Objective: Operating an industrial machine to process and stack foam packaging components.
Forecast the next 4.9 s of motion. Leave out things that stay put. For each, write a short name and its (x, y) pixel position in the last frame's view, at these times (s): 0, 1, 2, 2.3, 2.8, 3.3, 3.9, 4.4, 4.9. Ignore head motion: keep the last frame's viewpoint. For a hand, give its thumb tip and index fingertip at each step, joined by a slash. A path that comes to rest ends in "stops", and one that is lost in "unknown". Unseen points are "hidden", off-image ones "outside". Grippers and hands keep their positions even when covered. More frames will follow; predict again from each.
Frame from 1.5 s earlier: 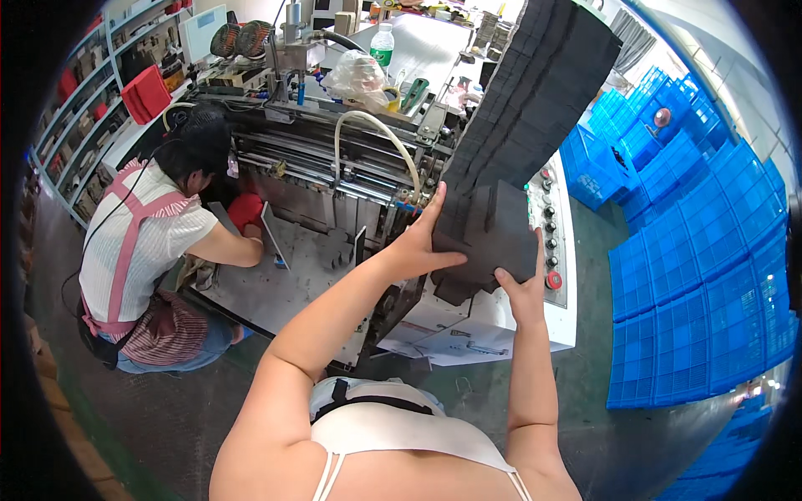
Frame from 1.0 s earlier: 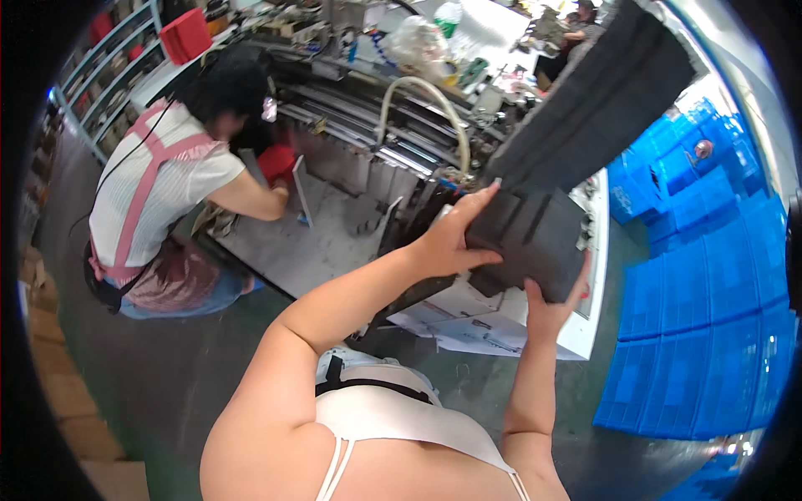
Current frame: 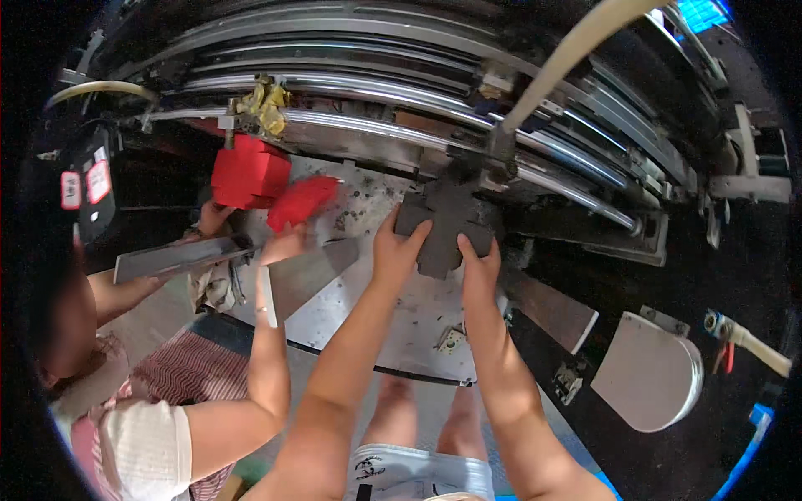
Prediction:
stack of black die-cut sheets: (442, 225) (449, 214) (448, 213) (445, 207) (452, 222) (452, 222) (452, 222) (452, 222) hidden
stack of black die-cut sheets: (697, 461) (697, 461) (697, 461) (697, 461) (697, 461) (710, 444) (704, 496) outside (439, 219)
left hand: (429, 224)/(407, 207) (434, 211)/(410, 198) (389, 203)/(406, 204) (434, 205)/(439, 210) (442, 336)/(438, 310) (713, 434)/(689, 428) unknown
right hand: (460, 236)/(479, 225) (467, 220)/(479, 212) (485, 226)/(472, 222) (455, 213)/(454, 208) outside/(457, 470) (719, 446)/(736, 416) unknown

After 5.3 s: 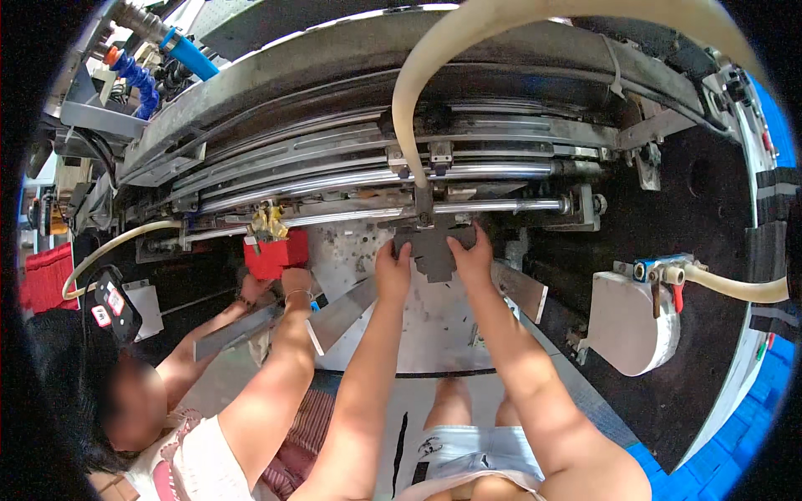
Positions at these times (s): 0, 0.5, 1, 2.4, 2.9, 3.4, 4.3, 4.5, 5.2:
stack of black die-cut sheets: (434, 247) (436, 246) (438, 243) (446, 261) stops
left hand: (407, 244)/(399, 243) (402, 230)/(392, 231) (385, 233)/(405, 236) unknown
right hand: (449, 239)/(472, 222) (457, 226)/(479, 226) (462, 235)/(457, 241) unknown

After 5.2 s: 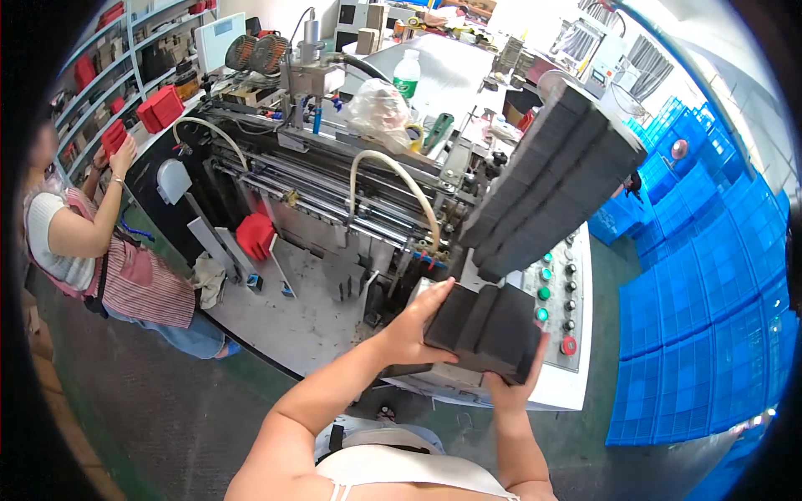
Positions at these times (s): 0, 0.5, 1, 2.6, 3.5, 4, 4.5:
stack of black die-cut sheets: (485, 328) (317, 314) (338, 278) (336, 273) (347, 266) stops
thin stack of black die-cut sheets: hidden hidden hidden hidden (628, 131) (611, 129) (611, 128)
left hand: (451, 363)/(450, 281) (294, 323)/(293, 278) (330, 263)/(329, 263) (322, 237)/(328, 249) (538, 186)/(565, 109) (587, 134)/(597, 107) (588, 129)/(596, 108)
right hand: (481, 373)/(544, 334) (321, 335)/(366, 303) (345, 276)/(369, 276) (360, 265)/(366, 271) (320, 388)/(322, 371) (384, 429)/(366, 399) (561, 273)/(555, 263)

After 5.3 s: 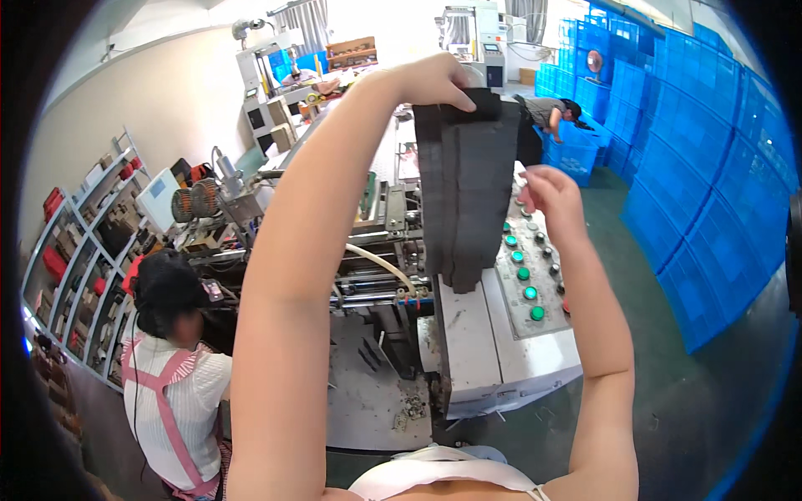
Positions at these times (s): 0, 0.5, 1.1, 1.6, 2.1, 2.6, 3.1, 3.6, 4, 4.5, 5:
thin stack of black die-cut sheets: (461, 103) (468, 93) (386, 289) (356, 362) (361, 340) stops
black die-cut sheet: hidden hidden hidden hidden hidden hidden hidden hidden (351, 359) (363, 413) (474, 106)
left hand: (469, 109)/(461, 99) (460, 98)/(452, 93) (272, 163)/(293, 135) (338, 357)/(336, 346) (345, 336)/(342, 324) (345, 359)/(352, 345) (347, 359)/(351, 346) (345, 352)/(350, 344) (343, 378)/(347, 367) (355, 364)/(359, 349) (357, 356)/(358, 348)
right hand: (528, 179)/(520, 174) (475, 68)/(465, 97) (386, 226)/(398, 168) (356, 376)/(368, 370) (354, 352)/(367, 350) (356, 353)/(375, 351) (359, 353)/(376, 354) (366, 356)/(359, 364) (357, 361)/(359, 364) (384, 422)/(385, 414) (496, 82)/(501, 91)

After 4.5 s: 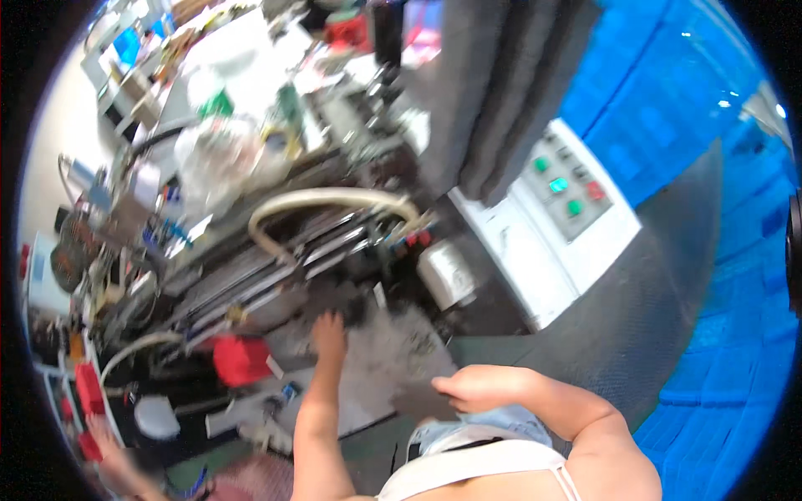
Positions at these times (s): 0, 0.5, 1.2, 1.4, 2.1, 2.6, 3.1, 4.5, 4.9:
black die-cut sheet: (424, 401) outside outside outside hidden hidden hidden hidden hidden
upright metal guide plate: (279, 361) (279, 361) (279, 361) (279, 361) (279, 361) (279, 361) (279, 361) (290, 385) (290, 394)
upright metal guide plate: (380, 298) (380, 298) (380, 298) (380, 298) (380, 298) (380, 298) (380, 298) (422, 305) (437, 309)
left hand: (342, 333)/(337, 314) (338, 322)/(335, 313) outside outside (266, 69)/(246, 42) (312, 332)/(312, 296) (308, 322)/(310, 287) (320, 392)/(309, 386) (259, 376)/(252, 373)
right hand: (456, 397)/(449, 387) outside outside outside (640, 57)/(623, 38) (369, 338)/(351, 322) (341, 296)/(320, 282) (406, 319)/(408, 306) (395, 314)/(393, 301)

